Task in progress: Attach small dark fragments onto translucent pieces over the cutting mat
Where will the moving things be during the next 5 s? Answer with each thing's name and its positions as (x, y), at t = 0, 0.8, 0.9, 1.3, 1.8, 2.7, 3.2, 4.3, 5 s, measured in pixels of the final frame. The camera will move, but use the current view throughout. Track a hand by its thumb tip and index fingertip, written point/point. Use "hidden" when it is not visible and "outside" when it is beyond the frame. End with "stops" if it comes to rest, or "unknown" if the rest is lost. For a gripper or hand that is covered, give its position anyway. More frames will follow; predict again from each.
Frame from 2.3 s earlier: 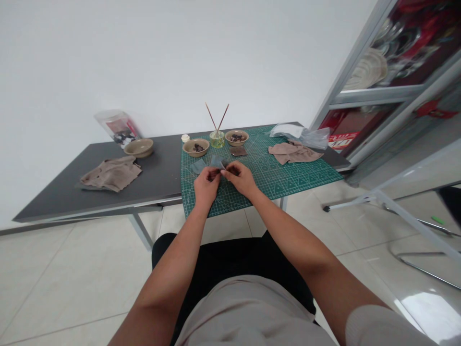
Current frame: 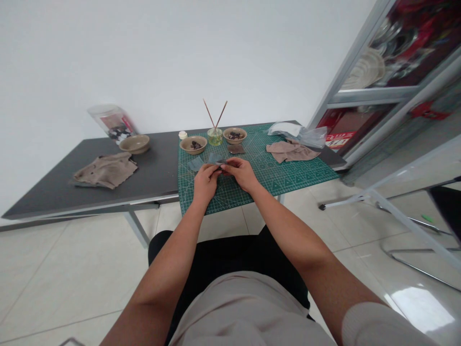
small dark wooden piece: (218, 169) (216, 170) (216, 171) (211, 168) (212, 170) (215, 171) (214, 170) (220, 177) (220, 180)
gray-brown sanding pad: (224, 167) (225, 167) (226, 166) (227, 163) (231, 161) (228, 165) (227, 165) (228, 177) (226, 179)
left hand: (218, 171)/(222, 169) (220, 173)/(219, 171) (219, 173)/(218, 170) (215, 170)/(214, 166) (218, 171)/(214, 169) (215, 172)/(216, 167) (213, 173)/(217, 167) (220, 178)/(226, 174) (218, 187)/(223, 186)
right hand: (222, 167)/(224, 165) (222, 168)/(224, 164) (222, 167)/(225, 164) (224, 164)/(229, 161) (226, 164)/(227, 164) (225, 165)/(227, 165) (225, 166)/(227, 166) (225, 178)/(221, 174) (223, 182)/(223, 183)

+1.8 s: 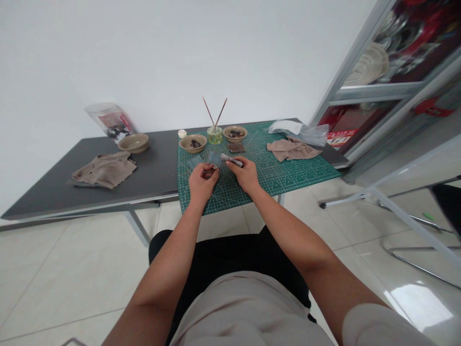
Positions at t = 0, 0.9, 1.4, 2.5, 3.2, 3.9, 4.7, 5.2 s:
small dark wooden piece: (212, 169) (214, 170) (213, 169) (220, 176) (220, 180) (216, 180) (222, 179) (204, 178)
gray-brown sanding pad: (231, 161) (228, 164) (227, 164) (228, 176) (226, 179) (221, 179) (228, 177) (245, 164)
left hand: (218, 171)/(214, 169) (215, 171)/(216, 166) (212, 173)/(217, 166) (220, 177)/(226, 173) (218, 187)/(223, 185) (216, 184)/(221, 174) (220, 182)/(224, 178) (213, 180)/(210, 175)
right hand: (226, 163)/(227, 163) (225, 165)/(227, 164) (225, 166)/(227, 165) (225, 177)/(221, 174) (223, 182)/(223, 182) (222, 181)/(220, 182) (223, 183)/(223, 172) (244, 166)/(243, 165)

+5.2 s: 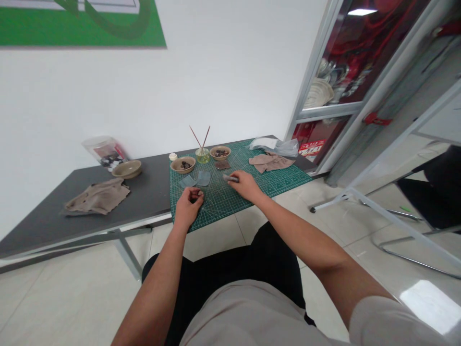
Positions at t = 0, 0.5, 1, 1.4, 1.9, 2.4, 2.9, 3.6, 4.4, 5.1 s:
small dark wooden piece: (195, 194) (197, 194) (198, 196) (198, 196) (197, 196) (199, 181) (197, 184) stops
gray-brown sanding pad: (230, 178) (250, 166) stops
gray-brown sanding pad: (223, 164) (223, 164) (223, 164) (223, 165) (223, 160) (208, 171) (204, 175) (207, 179) stops
left hand: (203, 195)/(200, 191) (204, 196)/(202, 193) (203, 197)/(202, 194) (203, 197)/(202, 195) (202, 195)/(202, 193) (205, 182)/(204, 179) (201, 183)/(202, 183) stops
right hand: (230, 180)/(229, 179) (247, 168)/(248, 167) (227, 175)/(228, 170) (222, 170)/(229, 170) (227, 164)/(228, 163) (210, 170)/(214, 173) (202, 182)/(204, 181) stops

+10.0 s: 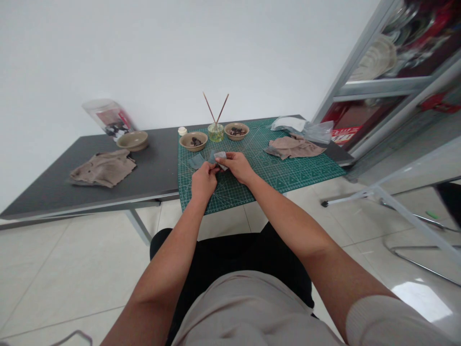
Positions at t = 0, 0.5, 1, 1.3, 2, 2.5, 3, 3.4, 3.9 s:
gray-brown sanding pad: (221, 161) (222, 161) (221, 164) (220, 164) (224, 161) (224, 166) (226, 165) (229, 168) (231, 173)
left hand: (215, 169)/(216, 170) (216, 169)/(215, 167) (217, 169)/(217, 170) (216, 170)/(215, 174) (220, 172)/(218, 171) (214, 166)/(210, 165) (218, 168)/(217, 165) (218, 171)/(219, 166) (223, 175)/(227, 171)
right hand: (216, 159)/(216, 161) (217, 162)/(216, 160) (218, 163)/(216, 166) (215, 165)/(214, 165) (218, 162)/(220, 163) (217, 163)/(220, 159) (220, 171)/(224, 169) (226, 172)/(230, 158) (227, 175)/(226, 172)

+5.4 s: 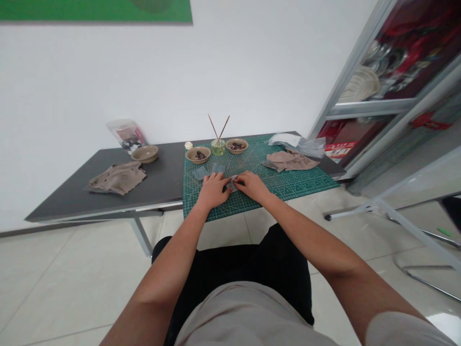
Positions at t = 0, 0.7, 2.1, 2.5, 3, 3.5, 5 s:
small dark wooden piece: (228, 185) (227, 184) (227, 185) (227, 184) (228, 185) (227, 186) (217, 175)
gray-brown sanding pad: (233, 183) (231, 184) (233, 183) (232, 183) (234, 183) (232, 183) (238, 164)
left hand: (231, 189)/(233, 180) (230, 188)/(232, 179) (231, 188)/(232, 178) (230, 188)/(232, 179) (230, 189)/(232, 178) (229, 189)/(232, 179) (215, 173)/(218, 172)
right hand: (238, 185)/(237, 186) (233, 185)/(233, 186) (235, 185)/(235, 186) (233, 185)/(233, 186) (237, 184)/(238, 186) (234, 188)/(234, 189) (240, 171)/(240, 165)

